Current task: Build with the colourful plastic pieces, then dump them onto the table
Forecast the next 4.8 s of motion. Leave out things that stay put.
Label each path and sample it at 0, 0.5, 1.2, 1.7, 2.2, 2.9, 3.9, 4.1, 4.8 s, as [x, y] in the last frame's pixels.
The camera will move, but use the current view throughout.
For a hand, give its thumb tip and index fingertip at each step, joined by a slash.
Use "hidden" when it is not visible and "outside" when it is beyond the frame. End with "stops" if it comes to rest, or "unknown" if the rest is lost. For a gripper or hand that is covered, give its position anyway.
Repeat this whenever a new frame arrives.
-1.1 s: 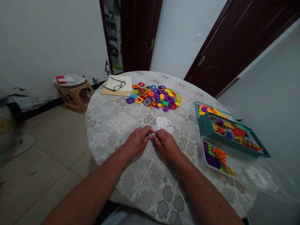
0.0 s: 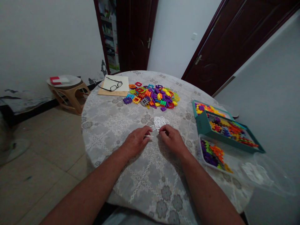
stack of white plastic window pieces: [149, 136] [151, 137] [152, 135] [152, 135] [152, 136] [152, 137] [152, 135] [151, 133] [251, 148]
left hand: [147, 139]/[151, 134] [150, 139]/[153, 137] [149, 138]/[154, 130] [151, 138]/[154, 133] [151, 139]/[154, 135] [150, 139]/[153, 136] [150, 137]/[154, 131] [148, 136]/[153, 128] [151, 135]/[152, 130]
right hand: [162, 133]/[160, 133] [162, 134]/[161, 132] [156, 136]/[154, 136] [170, 129]/[166, 127] [164, 134]/[164, 132] [171, 129]/[171, 126] [157, 140]/[152, 135] [151, 140]/[147, 133] [254, 148]/[249, 144]

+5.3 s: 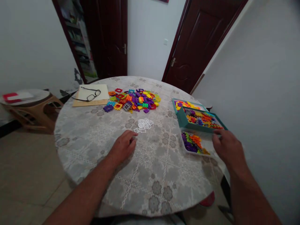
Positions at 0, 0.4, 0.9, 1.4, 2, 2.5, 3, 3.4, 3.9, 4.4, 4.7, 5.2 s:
left hand: [135, 141]/[138, 137] [131, 138]/[135, 135] [132, 139]/[135, 132] [138, 134]/[139, 129] [137, 137]/[140, 137] [139, 139]/[142, 133] [140, 139]/[141, 140] [140, 139]/[140, 138] [140, 139]/[140, 139] [141, 139]/[140, 139] [140, 140]/[141, 137] [141, 140]/[140, 139]
right hand: [215, 136]/[212, 133] [147, 128]/[148, 120] [141, 131]/[140, 127] [149, 127]/[146, 128] [151, 137]/[154, 136] [147, 139]/[145, 140] [150, 131]/[150, 128] [146, 134]/[146, 135] [152, 130]/[150, 130] [151, 135]/[152, 134] [146, 135]/[146, 136] [149, 132]/[147, 133]

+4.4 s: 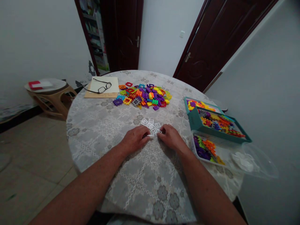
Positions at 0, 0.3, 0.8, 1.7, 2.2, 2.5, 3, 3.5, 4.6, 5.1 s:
stack of white plastic window pieces: [150, 136] [151, 135] [151, 135] [152, 136] [153, 136] [153, 137] [149, 133] [168, 146] hidden hidden
left hand: [148, 137]/[148, 137] [147, 137]/[149, 134] [148, 138]/[148, 137] [149, 138]/[149, 137] [149, 138]/[149, 138] [149, 138]/[149, 137] [147, 137]/[149, 132] [148, 132]/[148, 131] [138, 128]/[141, 128] [141, 135]/[145, 130]
right hand: [160, 134]/[160, 132] [155, 134]/[155, 134] [158, 131]/[156, 132] [160, 135]/[159, 133] [160, 136]/[157, 133] [158, 138]/[155, 138] [151, 138]/[148, 136] [169, 151]/[163, 143] [257, 153]/[255, 151] [159, 140]/[156, 130]

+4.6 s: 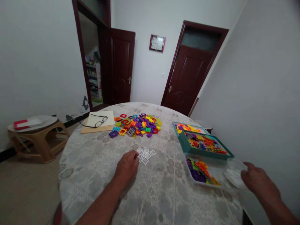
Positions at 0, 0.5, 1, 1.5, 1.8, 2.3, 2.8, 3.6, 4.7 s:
left hand: [136, 159]/[138, 159] [139, 167]/[142, 160] [142, 169]/[146, 164] [142, 167]/[143, 163] [141, 167]/[143, 163] [141, 167]/[142, 163] [144, 166]/[146, 163] [143, 165]/[147, 162] [145, 166]/[146, 166]
right hand: [244, 169]/[242, 167] [157, 170]/[153, 158] [153, 161]/[149, 158] [151, 162]/[149, 161] [149, 165]/[146, 160] [148, 166]/[146, 161] [148, 166]/[147, 162] [152, 162]/[150, 161] [158, 163]/[157, 159]

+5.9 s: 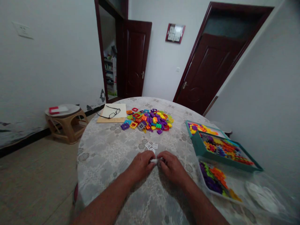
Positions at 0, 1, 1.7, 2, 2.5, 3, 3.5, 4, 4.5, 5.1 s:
stack of white plastic window pieces: [154, 161] [155, 163] [156, 162] [153, 159] [150, 158] [151, 156] [149, 157] [149, 153] [151, 152] [238, 161]
left hand: [153, 164]/[154, 162] [154, 167]/[155, 164] [155, 166]/[158, 158] [152, 163]/[154, 160] [150, 161]/[151, 160] [149, 161]/[151, 155] [145, 160]/[153, 150] [149, 156]/[150, 152] [150, 155]/[150, 145] [152, 154]/[151, 151]
right hand: [162, 163]/[157, 160] [164, 166]/[162, 163] [163, 163]/[163, 164] [161, 162]/[156, 158] [154, 153]/[151, 146] [156, 156]/[153, 156] [150, 161]/[148, 155] [149, 158]/[149, 152] [152, 156]/[150, 150] [242, 165]/[237, 159]

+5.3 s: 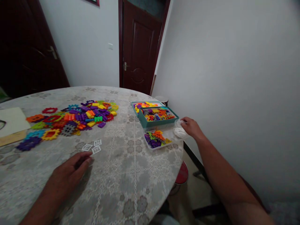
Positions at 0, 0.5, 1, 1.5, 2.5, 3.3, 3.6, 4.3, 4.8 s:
small bunch of white plastic lattice pieces: [94, 146] [94, 146] [94, 146] [93, 151] [94, 160] [94, 160] [90, 160] [88, 156] [91, 156]
left hand: [91, 159]/[91, 156] [83, 158]/[85, 155] [79, 162]/[84, 156] [80, 163]/[85, 158] [90, 169]/[93, 157] [86, 166]/[88, 166] [84, 166]/[86, 163] [77, 167]/[78, 166] [81, 167]/[83, 165]
right hand: [182, 123]/[180, 122] [160, 131]/[156, 130] [99, 151]/[99, 140] [101, 153]/[99, 148] [102, 159]/[95, 157] [100, 154]/[101, 153] [93, 159]/[91, 159] [88, 154]/[87, 149] [92, 153]/[92, 149]

